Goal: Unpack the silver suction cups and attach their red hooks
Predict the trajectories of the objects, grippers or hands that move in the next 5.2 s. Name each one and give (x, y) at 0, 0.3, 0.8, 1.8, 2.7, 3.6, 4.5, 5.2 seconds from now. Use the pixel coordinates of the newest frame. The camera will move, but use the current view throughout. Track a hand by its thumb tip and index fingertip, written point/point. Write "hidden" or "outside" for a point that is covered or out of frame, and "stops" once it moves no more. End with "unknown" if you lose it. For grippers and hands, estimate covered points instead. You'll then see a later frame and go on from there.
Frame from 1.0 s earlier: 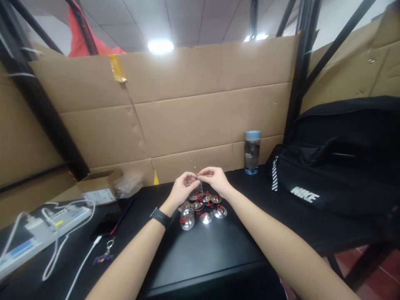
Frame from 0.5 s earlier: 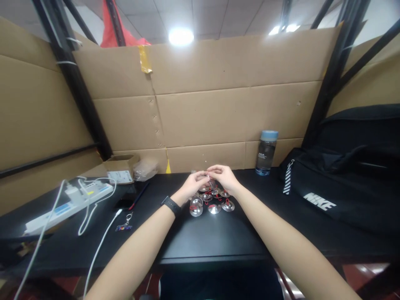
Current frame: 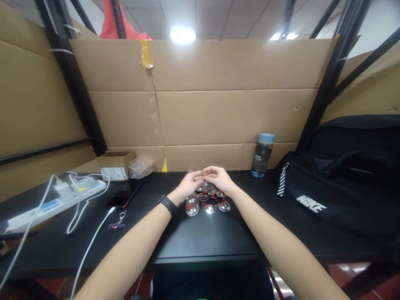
silver suction cup with red hook: (203, 181) (203, 183) (204, 184) (203, 188) (204, 189) (204, 190) (203, 190) (198, 183)
small clear plastic wrapper: (202, 178) (203, 179) (203, 180) (203, 184) (204, 185) (204, 185) (203, 186) (198, 180)
left hand: (208, 182)/(208, 174) (207, 178)/(206, 174) (207, 182)/(203, 175) (203, 178)/(199, 175) (203, 178)/(199, 174) (204, 178)/(200, 175) (203, 179)/(201, 175) (195, 172)/(191, 169)

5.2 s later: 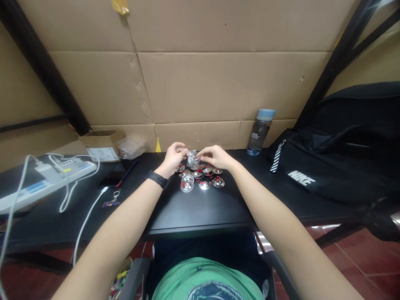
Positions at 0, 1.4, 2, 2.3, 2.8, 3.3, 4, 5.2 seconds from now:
silver suction cup with red hook: (193, 161) (205, 153) (203, 153) (198, 149) (199, 148) (201, 148) (200, 148) (205, 147)
small clear plastic wrapper: (193, 158) (203, 149) (203, 148) (201, 146) (201, 146) (202, 146) (199, 145) (170, 160)
left hand: (189, 151)/(185, 147) (202, 156)/(197, 149) (200, 154)/(199, 149) (196, 151)/(194, 147) (197, 149)/(194, 146) (198, 150)/(195, 147) (196, 149)/(194, 147) (159, 163)/(168, 156)
right hand: (201, 160)/(196, 159) (217, 142)/(219, 140) (213, 143)/(214, 141) (212, 145)/(210, 134) (206, 149)/(205, 147) (205, 150)/(204, 149) (204, 150)/(204, 148) (208, 147)/(209, 147)

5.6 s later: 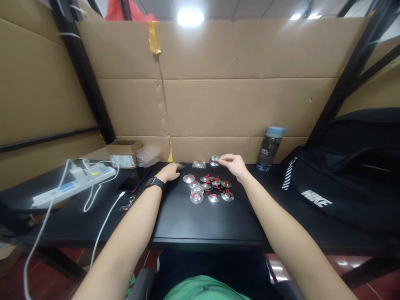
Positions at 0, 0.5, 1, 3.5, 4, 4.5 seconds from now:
silver suction cup with red hook: (214, 161) (215, 160) (214, 161) (213, 163) (212, 175) (211, 180)
small clear plastic wrapper: (180, 167) (171, 154) (143, 147) hidden hidden hidden
left hand: (178, 174)/(183, 169) (173, 158)/(175, 156) (146, 152)/(145, 150) unknown
right hand: (217, 161)/(219, 161) (218, 161)/(219, 161) (218, 161)/(219, 161) (217, 163)/(218, 163) (215, 173)/(217, 175) (217, 171)/(216, 172)

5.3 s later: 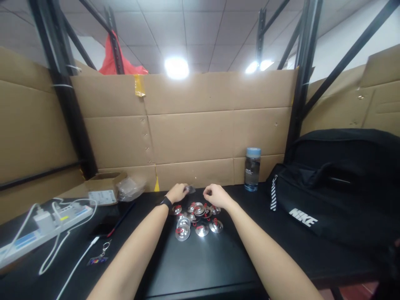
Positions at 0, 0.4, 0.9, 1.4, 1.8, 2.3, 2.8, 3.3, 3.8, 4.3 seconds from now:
right hand: (205, 196)/(203, 195) (196, 190)/(197, 189) (193, 192)/(193, 191) (197, 192)/(193, 193) (197, 193)/(195, 193) (198, 193)/(194, 193) (196, 193)/(195, 191) (195, 190)/(197, 186) (196, 189)/(200, 185) (191, 192)/(192, 188)

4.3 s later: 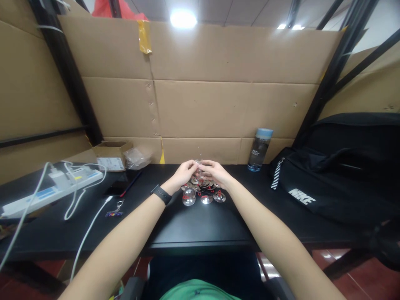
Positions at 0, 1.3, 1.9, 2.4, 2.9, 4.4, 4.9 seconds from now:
silver suction cup with red hook: (199, 169) (200, 172) (200, 183) stops
small clear plastic wrapper: (200, 167) (204, 166) (207, 167) (206, 159) hidden (133, 155) (137, 155)
left hand: (201, 163)/(199, 169) (193, 171)/(191, 170) (193, 178)/(194, 176) (197, 161)/(197, 168) (209, 178)/(210, 165) (126, 152)/(127, 151) (136, 160)/(137, 161)
right hand: (199, 166)/(199, 163) (209, 163)/(211, 160) (210, 161)/(212, 159) (214, 156)/(218, 152) unknown

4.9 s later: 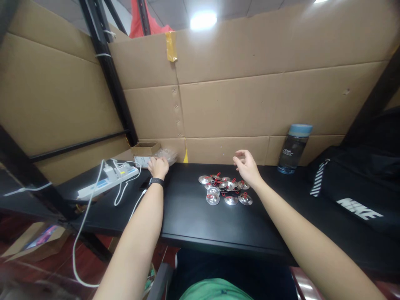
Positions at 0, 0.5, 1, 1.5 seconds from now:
left hand: (164, 159)/(165, 160) (175, 163)/(169, 158) (179, 165)/(169, 162) (185, 172)/(182, 168)

